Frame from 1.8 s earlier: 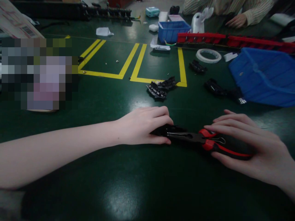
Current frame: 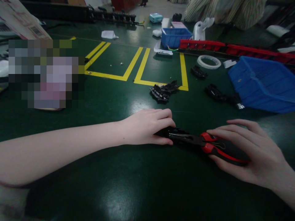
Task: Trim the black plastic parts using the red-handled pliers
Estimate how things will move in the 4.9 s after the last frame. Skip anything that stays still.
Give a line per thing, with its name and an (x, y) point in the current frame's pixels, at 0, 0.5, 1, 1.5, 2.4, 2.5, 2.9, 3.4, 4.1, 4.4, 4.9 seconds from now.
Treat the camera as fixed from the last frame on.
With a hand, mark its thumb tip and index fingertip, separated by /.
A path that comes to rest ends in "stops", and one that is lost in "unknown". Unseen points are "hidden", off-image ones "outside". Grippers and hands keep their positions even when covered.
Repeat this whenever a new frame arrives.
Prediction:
red-handled needle-nose pliers: (207, 143) (206, 142) (202, 144) (204, 141) (203, 142) (203, 142) (200, 143) (202, 142) (201, 143) (200, 142) (202, 139)
left hand: (171, 143)/(173, 129) (173, 145)/(166, 129) (170, 147)/(165, 130) (170, 147)/(164, 131) (170, 146)/(164, 131) (170, 146)/(164, 130) (170, 146)/(164, 131) (171, 147)/(164, 131) (170, 146)/(164, 131) (170, 147)/(164, 130) (171, 143)/(171, 125)
right hand: (213, 154)/(207, 134) (214, 155)/(209, 136) (211, 151)/(203, 134) (211, 151)/(204, 133) (214, 153)/(204, 133) (212, 153)/(204, 134) stops

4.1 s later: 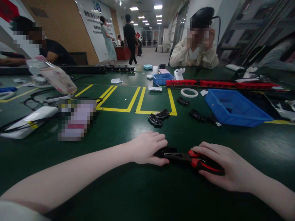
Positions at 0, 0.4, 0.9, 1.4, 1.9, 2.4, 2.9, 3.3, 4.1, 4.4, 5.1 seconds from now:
red-handled needle-nose pliers: (194, 158) (194, 158) (195, 155) (195, 152) (196, 149) (194, 127) (194, 117) (198, 128) (198, 141) (198, 142) (198, 145)
black plastic part: (165, 152) (166, 152) (164, 148) (164, 147) (163, 145) (166, 141) (168, 142) (170, 143) (171, 145) (169, 144) (164, 145)
left hand: (168, 163)/(162, 151) (168, 165)/(162, 150) (168, 160)/(167, 145) (169, 158)/(168, 143) (167, 154)/(167, 141) (166, 148)/(164, 142) (166, 148)/(164, 144) (166, 148)/(166, 145) (164, 146)/(167, 146) (165, 148)/(171, 140) (168, 155)/(169, 142)

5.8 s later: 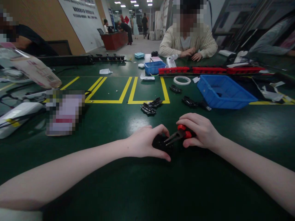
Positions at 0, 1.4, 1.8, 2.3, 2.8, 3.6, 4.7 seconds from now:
black plastic part: (162, 144) (169, 140) stops
left hand: (170, 161)/(167, 138) (179, 151)/(172, 141) (179, 151)/(172, 139) (179, 150)/(166, 139) (179, 151)/(166, 139) (179, 154)/(165, 140) (179, 152)/(170, 139)
right hand: (181, 147)/(178, 125) (188, 125)/(183, 125) (187, 125)/(183, 126) stops

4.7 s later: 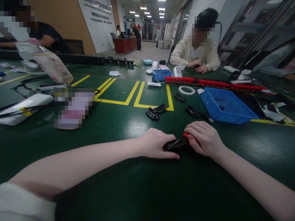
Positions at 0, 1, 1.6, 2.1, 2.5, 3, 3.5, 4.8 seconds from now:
red-handled needle-nose pliers: (187, 138) (188, 138) (188, 138) (188, 138) (192, 136) (196, 130) (203, 145) (192, 137)
black plastic part: (171, 146) (171, 146) (171, 146) (171, 146) (172, 147) (172, 146) (174, 153) hidden
left hand: (180, 160)/(171, 146) (180, 159)/(170, 146) (181, 159)/(170, 147) (181, 159)/(171, 146) (179, 159)/(175, 141) (177, 159)/(178, 140) (191, 167)/(193, 154) (182, 142)/(178, 158)
right hand: (187, 134)/(185, 134) (190, 134)/(185, 134) (190, 134)/(185, 135) (189, 134)/(186, 133) (194, 132)/(188, 131) (198, 125)/(193, 128) (205, 117)/(198, 129) (198, 142)/(190, 153)

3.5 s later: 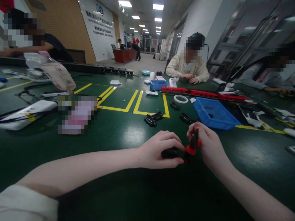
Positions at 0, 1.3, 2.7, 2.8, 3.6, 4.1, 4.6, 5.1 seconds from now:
red-handled needle-nose pliers: (193, 146) (184, 139) (180, 137) (179, 136) (188, 151) stops
black plastic part: (170, 153) hidden (168, 149) (166, 147) (160, 146) (160, 146) (161, 146) (163, 147)
left hand: (183, 165)/(185, 154) (175, 142)/(173, 157) (174, 155)/(176, 144) (169, 156)/(172, 137) (165, 155)/(166, 143) (165, 155)/(163, 144) (165, 155)/(166, 142) (167, 155)/(162, 145)
right hand: (193, 122)/(189, 133) (188, 143)/(182, 153) (190, 139)/(190, 128) (187, 141)/(190, 126) (194, 159)/(191, 140) (195, 158)/(192, 141) (194, 158)/(192, 143) (195, 160)/(190, 144)

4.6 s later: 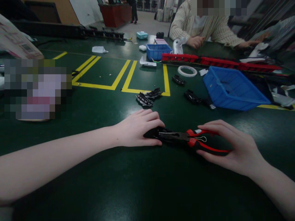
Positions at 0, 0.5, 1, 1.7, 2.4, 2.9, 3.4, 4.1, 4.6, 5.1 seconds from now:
red-handled needle-nose pliers: (191, 138) (190, 139) (192, 141) (197, 138) (216, 144) (191, 134) (187, 130) (185, 126) (183, 129) (183, 129)
black plastic part: (156, 133) (158, 134) (159, 136) (159, 137) (162, 136) (163, 136) (162, 134) (160, 137) stops
left hand: (161, 145)/(163, 128) (163, 145)/(158, 132) (163, 147)/(154, 135) (162, 148)/(155, 136) (162, 143)/(165, 131) (165, 148)/(165, 131) (164, 142)/(165, 130) (165, 151)/(157, 135) (165, 154)/(157, 135) (165, 155)/(160, 136)
right hand: (199, 149)/(198, 130) (199, 151)/(195, 131) (199, 152)/(195, 133) (202, 148)/(201, 128) (205, 144)/(203, 131) (180, 137)/(182, 125) (180, 138)/(179, 120) (185, 125)/(181, 120) (183, 126)/(180, 123) (183, 127)/(179, 124)

